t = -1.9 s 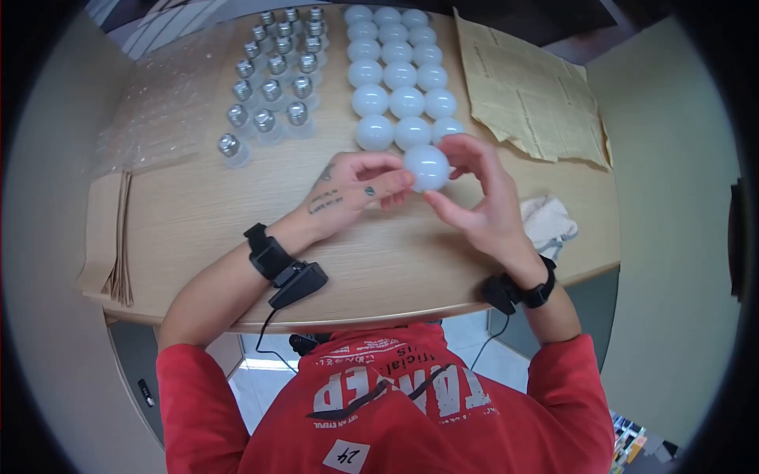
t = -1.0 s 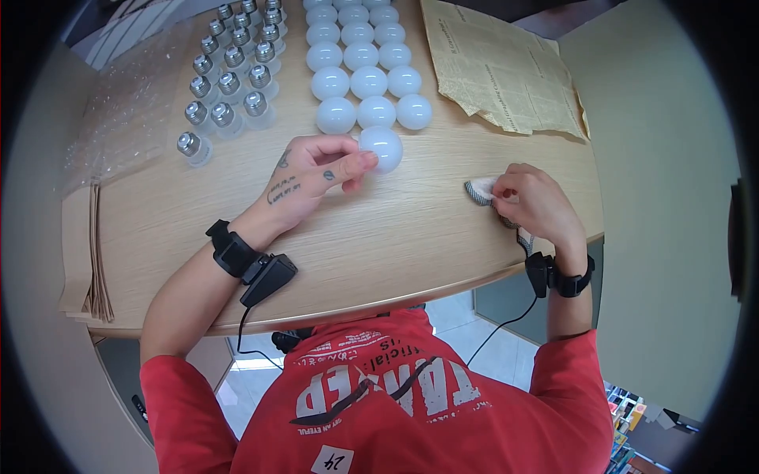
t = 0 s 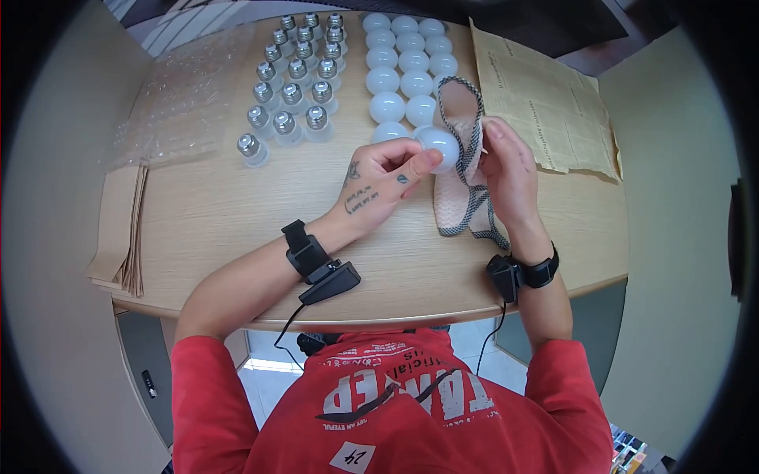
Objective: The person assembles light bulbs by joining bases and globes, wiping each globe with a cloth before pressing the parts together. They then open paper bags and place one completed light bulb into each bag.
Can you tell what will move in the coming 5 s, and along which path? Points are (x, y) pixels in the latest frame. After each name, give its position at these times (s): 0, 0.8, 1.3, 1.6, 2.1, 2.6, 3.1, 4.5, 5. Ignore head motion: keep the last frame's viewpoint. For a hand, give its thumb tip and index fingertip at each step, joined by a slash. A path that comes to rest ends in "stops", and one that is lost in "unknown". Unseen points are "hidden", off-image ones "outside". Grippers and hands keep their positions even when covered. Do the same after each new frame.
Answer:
white bulb globe: (438, 149) (453, 148) (449, 148) (449, 129) (458, 131) hidden hidden hidden hidden
beige cloth with checkered trim: (460, 166) (485, 150) (460, 163) (473, 144) (539, 149) (434, 176) (465, 181) (468, 179) (466, 174)
left hand: (435, 155)/(432, 172) (453, 167)/(449, 175) (454, 167)/(451, 176) (453, 146)/(450, 160) (463, 149)/(455, 165) (437, 152)/(446, 161) (461, 201)/(464, 193) (455, 206)/(456, 190) (452, 208)/(457, 186)
right hand: (487, 126)/(468, 122) (514, 145)/(488, 154) (469, 171)/(470, 122) (491, 148)/(484, 132) (601, 104)/(582, 97) (461, 154)/(448, 128) (470, 160)/(459, 144) (454, 180)/(463, 145) (456, 172)/(462, 141)

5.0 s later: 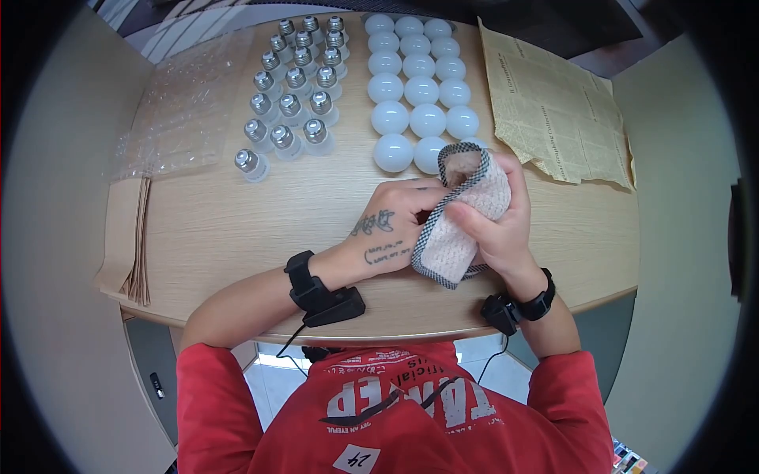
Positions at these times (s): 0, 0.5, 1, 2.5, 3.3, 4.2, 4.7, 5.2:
white bulb globe: hidden (469, 187) hidden hidden hidden (451, 159) (460, 171) (472, 172)
beige cloth with checkered trim: (463, 216) (479, 216) (472, 218) (468, 217) (482, 201) (523, 199) (543, 196) (543, 196)
left hand: (454, 231)/(461, 207) (453, 222)/(463, 209) (460, 227)/(462, 208) (455, 225)/(457, 209) (458, 221)/(456, 213) (434, 170)/(438, 181) (447, 184)/(448, 188) (415, 162)/(398, 137)
right hand: (458, 196)/(467, 160) (498, 173)/(468, 162) (499, 170)/(460, 163) (481, 171)/(462, 163) (508, 159)/(490, 157) (520, 165)/(519, 169) (461, 209)/(469, 146) (456, 195)/(467, 145)

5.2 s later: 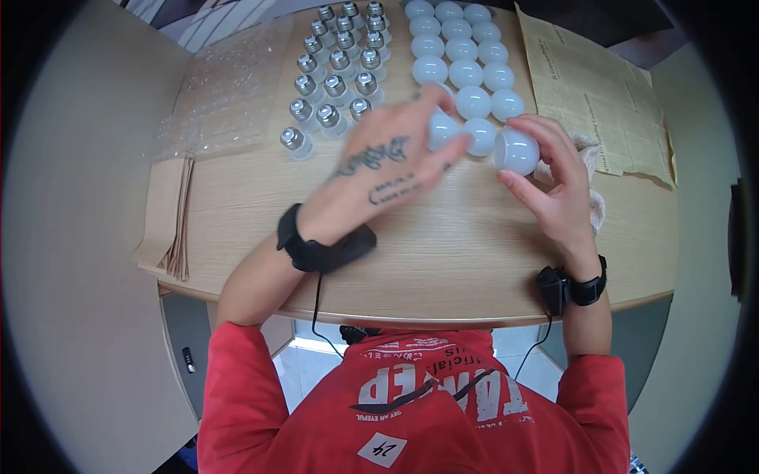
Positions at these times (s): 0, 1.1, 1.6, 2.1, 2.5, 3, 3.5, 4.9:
white bulb globe: (517, 152) (533, 149) (538, 149) (535, 163) (536, 167) (534, 168) (531, 163) (537, 108)
bulb base with metal screw cap: (361, 110) (493, 127) (501, 139) (502, 152) (503, 157) (503, 158) (500, 153) (523, 142)
left hand: (461, 139)/(444, 115) (476, 119)/(473, 110) (486, 128)/(485, 129) (490, 139)/(493, 147) (496, 150)/(494, 154) (497, 152)/(493, 156) (498, 149)/(494, 150) (503, 195)/(490, 202)
right hand: (502, 174)/(512, 124) (508, 175)/(523, 117) (508, 175)/(526, 116) (496, 189)/(517, 128) (491, 189)/(518, 130) (487, 185)/(518, 133) (488, 182)/(519, 131) (513, 145)/(526, 108)

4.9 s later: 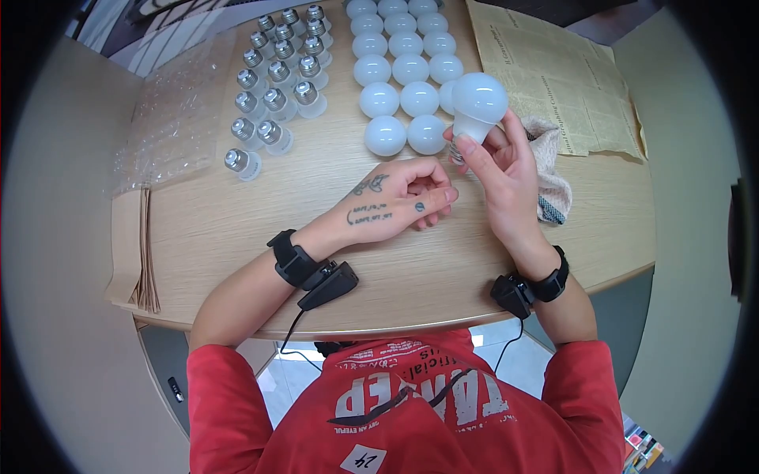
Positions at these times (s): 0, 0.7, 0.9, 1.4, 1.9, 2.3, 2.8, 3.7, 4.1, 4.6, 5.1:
white bulb globe: (480, 98) (596, 24) (612, 52) (597, 42) stops
beige cloth with checkered trim: (547, 169) (547, 169) (547, 169) (547, 169) (547, 169) (547, 169) (547, 169) (547, 169) (547, 169) (547, 169) (517, 165)
bulb base with metal screw cap: (467, 137) (598, 42) (614, 65) (605, 53) stops
white bulb globe: (464, 133) (464, 133) (464, 133) (464, 133) (464, 133) (464, 133) (464, 133) (473, 132) (482, 116) (442, 136) (436, 131)
left hand: (455, 195)/(443, 203) (450, 205)/(439, 210) (446, 206)/(438, 208) (449, 214)/(441, 212) (448, 213)/(439, 212) (449, 212)/(443, 210) (451, 204)/(440, 207) (448, 188)/(435, 194) (444, 167)/(445, 166) (439, 155)/(439, 167) (431, 149)/(430, 163)
right hand: (460, 141)/(474, 98) (593, 43)/(592, 49) (608, 64)/(614, 72) (601, 57)/(610, 61) (601, 60)/(613, 60) (614, 65)/(625, 60) (549, 76)/(545, 59) (471, 147)/(483, 107) (479, 145)/(488, 93) (521, 107)/(533, 87) (512, 174)/(535, 159)

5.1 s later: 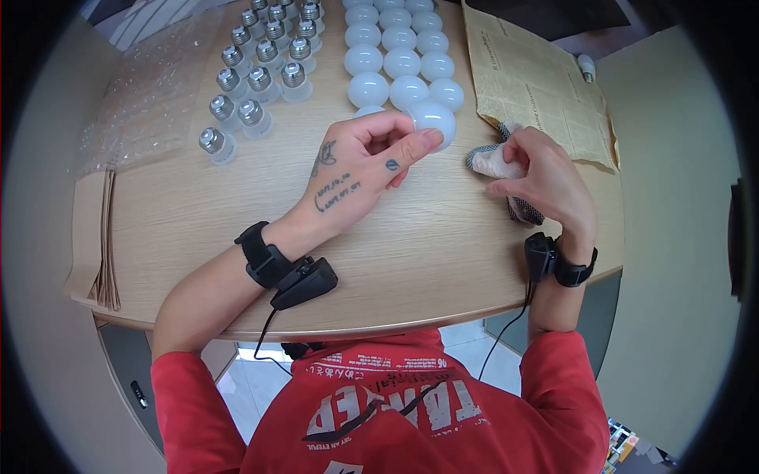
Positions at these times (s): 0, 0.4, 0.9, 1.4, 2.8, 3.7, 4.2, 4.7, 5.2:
beige cloth with checkered trim: (500, 166) (514, 147) (502, 142) (451, 160) (471, 144) (473, 158) (497, 166) (541, 173) (541, 173)
white bulb globe: (431, 124) (426, 119) (446, 136) hidden (471, 162) (477, 177) (448, 129) (444, 127) (456, 145)
left hand: (431, 140)/(426, 155) (432, 133)/(425, 148) (443, 161)/(439, 163) (447, 170)/(448, 170) (455, 191)/(453, 183) (466, 195)/(464, 201) (432, 139)/(434, 157) (431, 135)/(433, 152) (445, 156)/(446, 166)
right hand: (498, 174)/(521, 161) (554, 110)/(539, 114) (546, 102)/(516, 85) (462, 154)/(442, 112) (511, 140)/(464, 127) (496, 126)/(485, 124) (495, 124)/(501, 126) (504, 113)/(516, 91) (445, 182)/(448, 115)

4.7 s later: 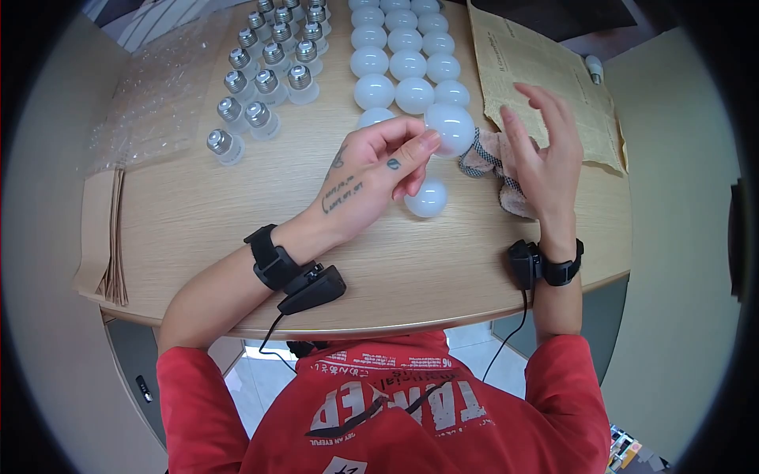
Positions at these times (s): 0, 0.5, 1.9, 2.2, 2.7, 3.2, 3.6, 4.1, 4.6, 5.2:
white bulb globe: (448, 129) (459, 146) (473, 137) (485, 135) (487, 145) (494, 170) (495, 172) (485, 156) (479, 114) (495, 105)
bulb base with metal screw cap: (301, 83) (301, 83) (341, 78) (438, 108) (445, 132) (456, 157) (459, 158) (446, 148) (469, 153) (493, 142)
left hand: (434, 136)/(436, 154) (448, 158)/(450, 168) (335, 81)/(325, 63) (422, 108)/(414, 85) (447, 127)/(446, 122) (459, 148)/(453, 151) (458, 151)/(452, 152) (450, 142)/(447, 145) (465, 169)/(447, 94) (444, 150)/(430, 103)
right hand: (508, 115)/(521, 93) (449, 183)/(451, 117) (458, 164)/(467, 109) (463, 164)/(486, 103) (461, 176)/(481, 109) (442, 198)/(478, 129) (442, 198)/(475, 130) (443, 185)/(480, 111) (465, 156)/(489, 89) (484, 147)/(502, 86)

